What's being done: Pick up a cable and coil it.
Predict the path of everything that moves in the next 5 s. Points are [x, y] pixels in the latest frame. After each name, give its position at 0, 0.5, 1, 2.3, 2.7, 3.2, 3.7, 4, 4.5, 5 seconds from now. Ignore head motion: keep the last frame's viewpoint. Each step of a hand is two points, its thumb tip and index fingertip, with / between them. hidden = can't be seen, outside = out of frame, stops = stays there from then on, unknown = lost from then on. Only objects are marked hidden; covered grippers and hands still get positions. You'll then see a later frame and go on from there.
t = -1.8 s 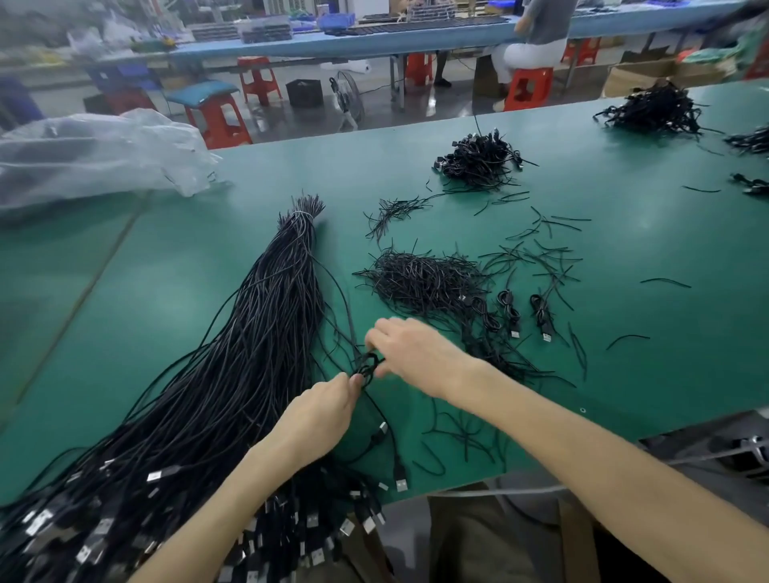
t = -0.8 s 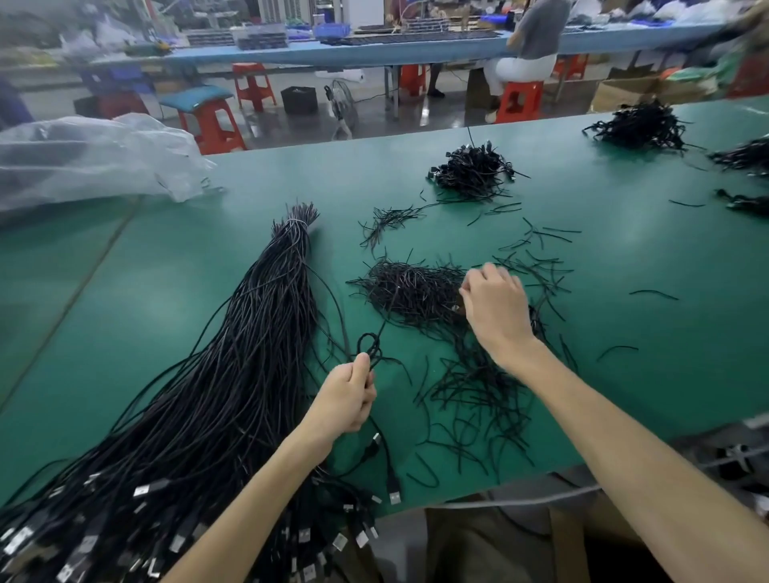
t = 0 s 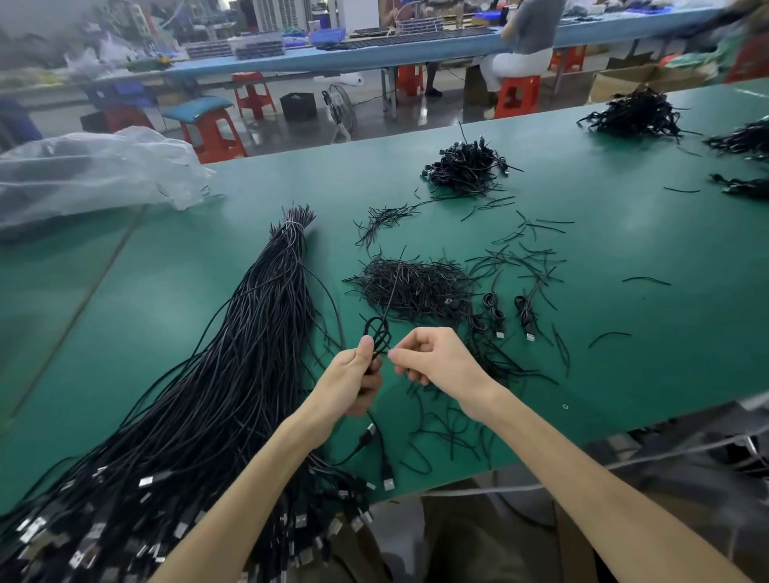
black USB cable: [375, 343] [384, 346] [393, 348] [382, 345] [384, 351] [369, 340] [380, 346] [367, 345] [376, 354] [514, 309]
black twist tie: [386, 353] [387, 354] [388, 369] [379, 362] [390, 352] [377, 348] [389, 345] [377, 347] [384, 351] hidden
left hand: [370, 334]/[373, 369] [378, 330]/[371, 374] [380, 339]/[386, 388] [368, 335]/[384, 383] [363, 345]/[376, 349] [380, 331]/[373, 338] [367, 367]/[380, 333] [375, 332]/[367, 376] [381, 345]/[363, 375] [351, 381]/[333, 396]
right hand: [390, 353]/[395, 359] [390, 356]/[396, 362] [375, 370]/[372, 318] [386, 361]/[391, 362] [398, 351]/[402, 360] [381, 348]/[390, 355] [392, 341]/[396, 349] [382, 346]/[389, 355] [402, 349]/[401, 357] [539, 301]/[525, 300]

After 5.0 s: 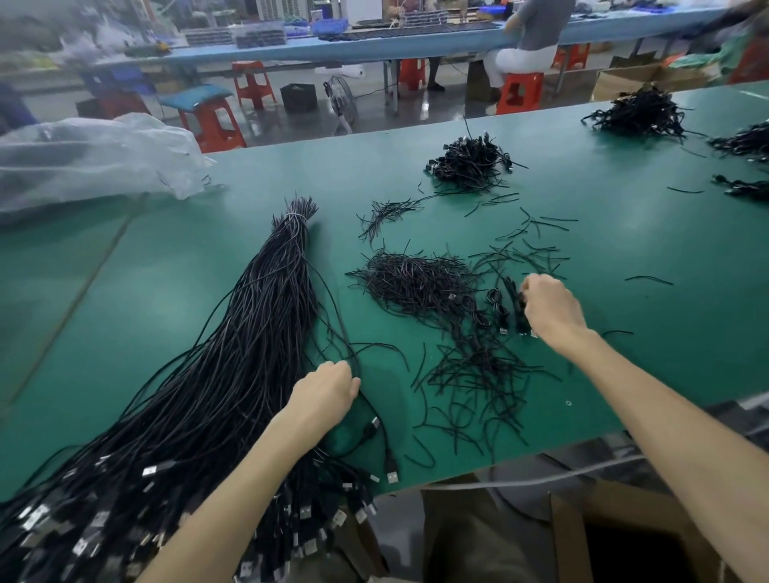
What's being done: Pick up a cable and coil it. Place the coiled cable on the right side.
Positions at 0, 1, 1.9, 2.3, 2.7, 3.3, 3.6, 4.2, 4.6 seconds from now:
black USB cable: [348, 367] [375, 343] [399, 394] [407, 355] [399, 342] [349, 383] [376, 365] [381, 368] [348, 354]
left hand: [355, 374]/[337, 389] [386, 328]/[370, 361] [379, 359]/[359, 409] [371, 367]/[390, 405] [400, 386]/[426, 421] [316, 304]/[342, 327] [378, 371]/[383, 416] [384, 351]/[379, 401] [333, 317]/[372, 316]
right hand: [544, 298]/[530, 297] [393, 341]/[384, 333] [393, 384]/[433, 404] [406, 337]/[436, 368] [399, 316]/[421, 355] [366, 388]/[380, 421] [384, 350]/[407, 367] [394, 359]/[412, 364] [361, 361]/[367, 380]

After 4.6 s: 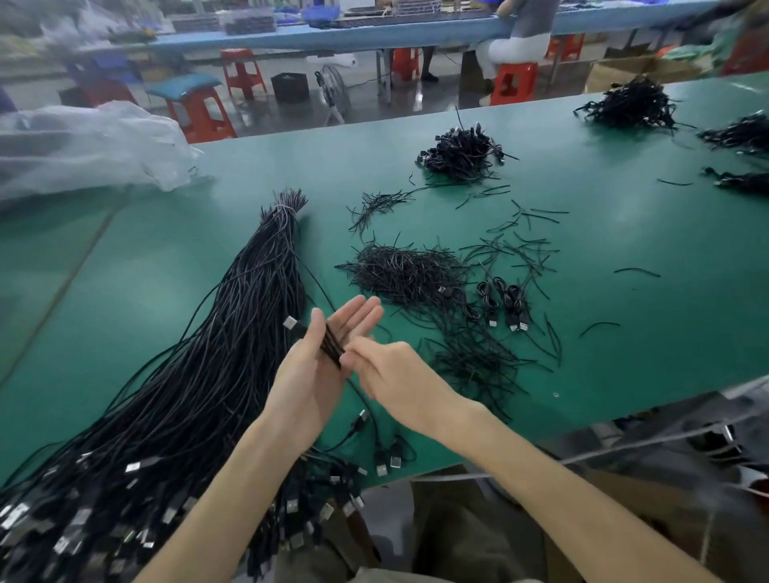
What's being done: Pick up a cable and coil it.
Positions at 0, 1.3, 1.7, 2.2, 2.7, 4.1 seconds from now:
black USB cable: [334, 347] [344, 379] [362, 384] [357, 390] [357, 371] [317, 342]
left hand: [319, 311]/[359, 309] [334, 378]/[338, 384] [370, 372]/[358, 419] [354, 386]/[363, 400] [352, 363]/[352, 397] [309, 349]/[309, 372]
right hand: [347, 354]/[353, 374] [352, 392]/[340, 364] [385, 383]/[366, 385] [404, 399]/[373, 385] [366, 373]/[357, 360] [434, 294]/[441, 299]

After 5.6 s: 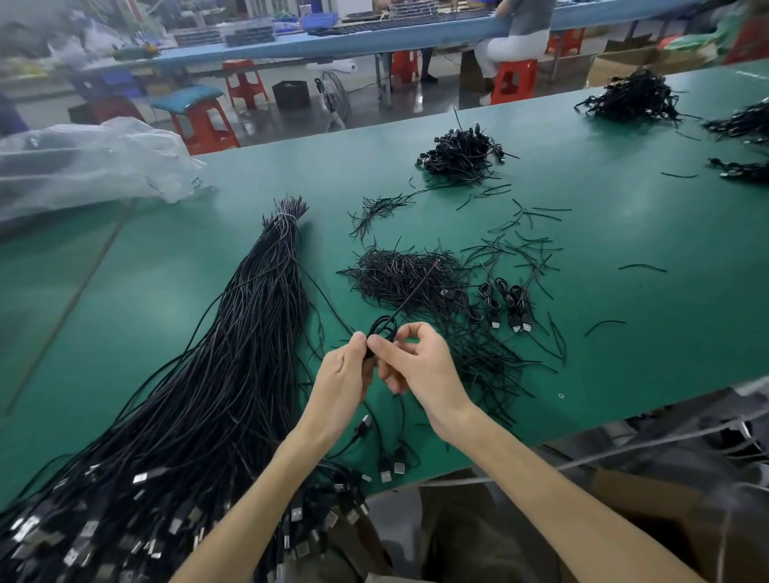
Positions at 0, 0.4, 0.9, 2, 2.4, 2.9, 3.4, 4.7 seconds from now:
black USB cable: [379, 334] [383, 348] [381, 356] [377, 372] [369, 360] [377, 348] [355, 340] [349, 375]
black twist tie: [368, 345] [369, 364] [370, 370] [367, 383] [366, 368] [382, 352] [357, 361] [358, 373]
left hand: [359, 329]/[385, 380] [363, 335]/[396, 369] [358, 351]/[366, 393] [360, 364]/[365, 395] [358, 351]/[341, 387] [372, 389]/[375, 336] [361, 329]/[353, 347] [357, 382]/[337, 398]
right hand: [373, 335]/[395, 338] [367, 370]/[359, 343] [376, 373]/[379, 364] [374, 383]/[375, 379] [369, 370]/[362, 371] [384, 354]/[385, 368] [358, 361]/[369, 374] [375, 374]/[375, 382]

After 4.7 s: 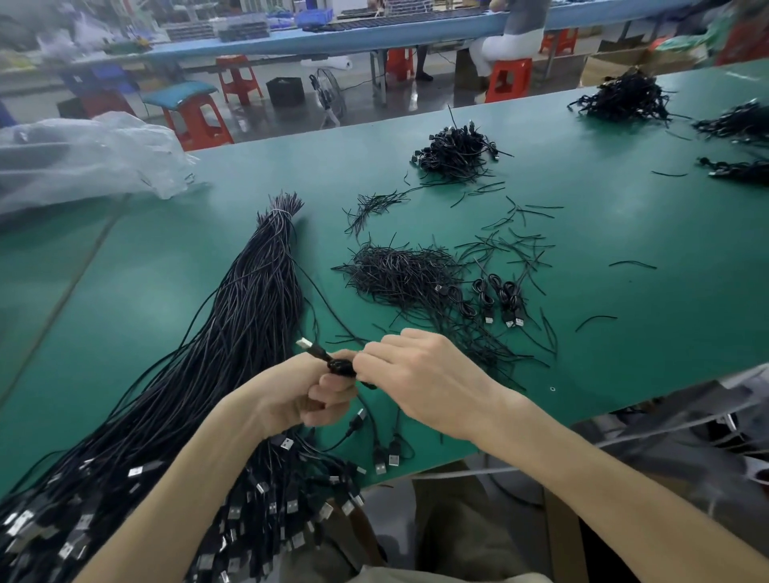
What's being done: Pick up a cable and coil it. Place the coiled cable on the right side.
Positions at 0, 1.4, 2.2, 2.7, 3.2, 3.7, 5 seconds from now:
black USB cable: [345, 367] [488, 285] stops
black USB cable: [358, 340] [373, 346] [360, 340] [376, 381] [371, 404] [355, 394] [345, 345]
left hand: [353, 375]/[332, 391] [353, 371]/[371, 348] [397, 392]/[433, 382] [373, 316]/[399, 342] [381, 311]/[388, 352] [334, 291]/[336, 331] [340, 364]/[353, 379]
right hand: [370, 367]/[370, 374] [377, 352]/[393, 357] [401, 358]/[382, 356] [377, 370]/[389, 395] [379, 409]/[381, 427] [362, 402]/[375, 433] [351, 319]/[370, 355]

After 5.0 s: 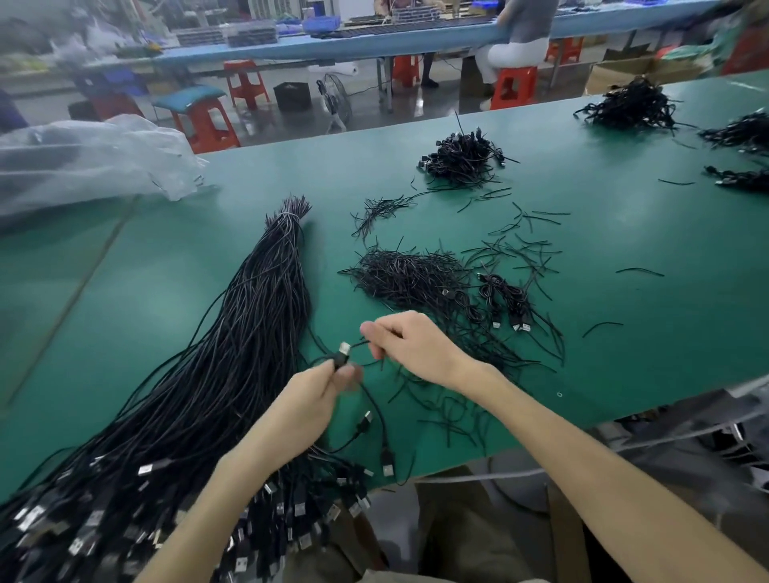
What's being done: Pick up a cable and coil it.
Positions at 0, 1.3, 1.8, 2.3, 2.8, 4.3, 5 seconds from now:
black USB cable: [358, 346] [342, 351] [359, 353] [362, 374] [334, 343] [365, 341] [365, 342]
left hand: [349, 366]/[361, 382] [324, 319]/[347, 337] [350, 358]/[356, 359] [369, 386]/[361, 377] [325, 341]/[324, 373] [350, 329]/[355, 371] [350, 330]/[383, 347]
right hand: [361, 322]/[379, 358] [346, 358]/[345, 352] [352, 375]/[351, 355] [387, 370]/[370, 368] [418, 319]/[434, 308] [356, 340]/[382, 343] [346, 365]/[348, 337]

